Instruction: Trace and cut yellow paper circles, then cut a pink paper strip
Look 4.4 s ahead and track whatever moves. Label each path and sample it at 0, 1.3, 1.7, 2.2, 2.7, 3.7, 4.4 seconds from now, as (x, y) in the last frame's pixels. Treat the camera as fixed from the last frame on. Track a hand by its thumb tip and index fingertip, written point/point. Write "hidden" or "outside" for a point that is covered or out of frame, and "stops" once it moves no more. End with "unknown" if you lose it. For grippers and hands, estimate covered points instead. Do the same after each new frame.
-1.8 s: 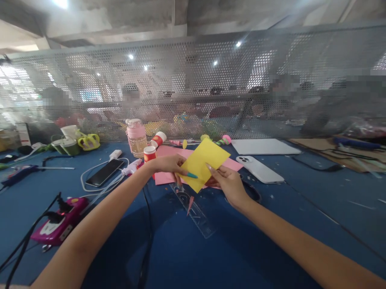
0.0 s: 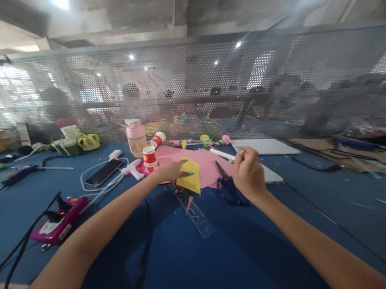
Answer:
yellow paper sheet: (190, 177) (192, 171) (192, 179) (195, 182) (191, 183) (194, 173) (193, 182)
red and white paper cup: (150, 157) (150, 157) (150, 157) (150, 157) (151, 160) (167, 140) (189, 162)
white marker: (224, 155) (244, 165) (213, 177) (226, 173) (207, 191) (210, 188) (226, 179)
dark blue scissors: (230, 187) (230, 187) (240, 190) (247, 186) (236, 186) stops
left hand: (188, 174)/(188, 161) (186, 186)/(191, 189) (197, 184)/(187, 167) (201, 195)/(190, 175) (154, 156)/(147, 142) (164, 133)/(151, 130) (188, 160)/(179, 151)
right hand: (237, 155)/(236, 150) (257, 144)/(256, 167) (205, 181)/(204, 180) (217, 176)/(215, 166) (194, 204)/(190, 182) (202, 190)/(201, 192) (209, 181)/(220, 180)

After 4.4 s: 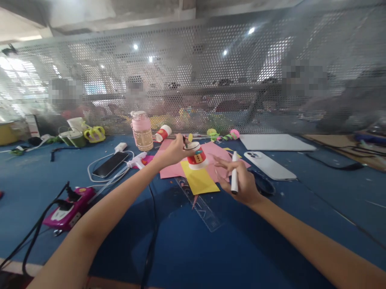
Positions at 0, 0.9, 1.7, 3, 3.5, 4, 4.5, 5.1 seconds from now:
red and white paper cup: (195, 156) (224, 158) (222, 159) (202, 174) (204, 174) stops
white marker: (235, 173) (240, 164) (237, 167) (219, 175) stops
clear plastic ruler: (201, 207) (211, 220) (186, 220) (153, 198) stops
black marker cap: (184, 140) hidden hidden hidden (175, 153) (173, 154) (172, 156) (170, 155)
left hand: (194, 153)/(185, 144) (217, 213)/(203, 182) (196, 216)/(210, 213) unknown
right hand: (216, 175)/(229, 174) (218, 162)/(239, 161) (215, 165)/(235, 163) (200, 184)/(214, 175) (201, 183)/(215, 174) (202, 182)/(215, 174) stops

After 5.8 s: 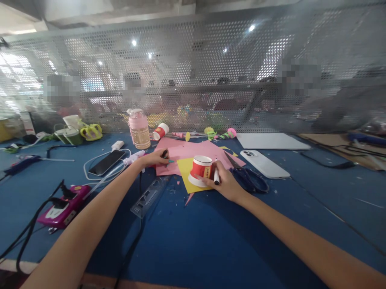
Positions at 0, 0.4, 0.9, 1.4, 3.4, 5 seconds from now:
red and white paper cup: (201, 170) (201, 170) (201, 170) (201, 170) (201, 170) (218, 155)
white marker: (217, 173) (216, 173) (216, 173) (217, 173) (216, 174) (233, 165)
left hand: (172, 163)/(165, 157) (173, 164)/(165, 158) (167, 168)/(165, 159) (163, 166)/(164, 159) (168, 161)/(168, 156) unknown
right hand: (199, 178)/(212, 172) (198, 178)/(211, 171) (199, 177)/(211, 172) (199, 177)/(212, 172) (198, 177)/(212, 171) (213, 160)/(229, 161)

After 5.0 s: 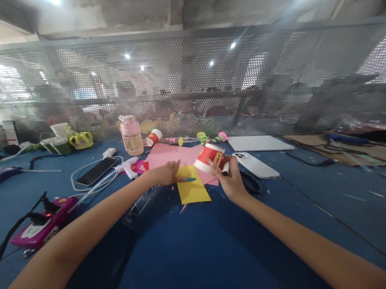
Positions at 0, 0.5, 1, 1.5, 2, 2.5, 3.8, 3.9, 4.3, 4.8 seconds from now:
red and white paper cup: (210, 158) (196, 168) (193, 174) (195, 180) stops
white marker: (226, 168) (215, 173) (234, 164) (231, 165) (231, 165) (234, 167) (226, 198) (226, 200) (230, 198) (239, 195)
right hand: (207, 164)/(222, 164) (196, 178)/(214, 168) (217, 164)/(229, 160) (216, 166)/(226, 162) (220, 164)/(228, 164) (225, 162)/(228, 163) (215, 195)/(211, 203) (213, 196)/(212, 206) (219, 193)/(216, 206) (233, 189)/(220, 197)

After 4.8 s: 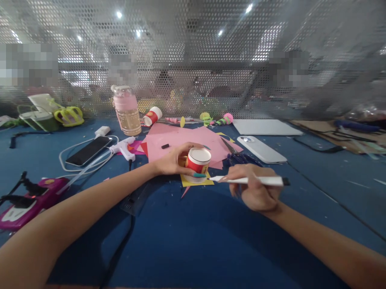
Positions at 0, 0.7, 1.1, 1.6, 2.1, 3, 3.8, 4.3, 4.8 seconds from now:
white marker: (252, 181) (266, 150) (260, 152) (234, 152) (235, 151) (267, 150) (260, 168) (255, 179) (242, 184)
left hand: (197, 179)/(206, 149) (193, 178)/(211, 175) (192, 184)/(205, 182) (201, 182)/(206, 142) (201, 178)/(203, 142) (202, 179)/(204, 148) (199, 168)/(202, 148) stops
right hand: (245, 173)/(228, 181) (274, 142)/(253, 146) (257, 143)/(242, 146) (220, 157)/(220, 148) (226, 150)/(223, 149) (263, 141)/(251, 144) unknown

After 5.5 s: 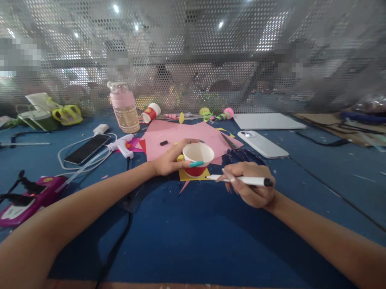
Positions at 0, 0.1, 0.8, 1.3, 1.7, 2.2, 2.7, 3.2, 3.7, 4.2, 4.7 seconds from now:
white marker: (241, 180) (242, 180) (223, 189) (214, 189) (223, 188) (228, 172) (229, 163) (221, 156) (221, 151) (220, 143) (217, 140)
right hand: (229, 175)/(224, 184) (229, 174)/(224, 184) (210, 186)/(210, 191) (205, 190)/(203, 194) (211, 186)/(223, 198) (217, 169)/(226, 183) (217, 158)/(227, 170) (212, 149)/(220, 160) (210, 147)/(219, 158) (206, 141)/(212, 152) (203, 142)/(210, 150)

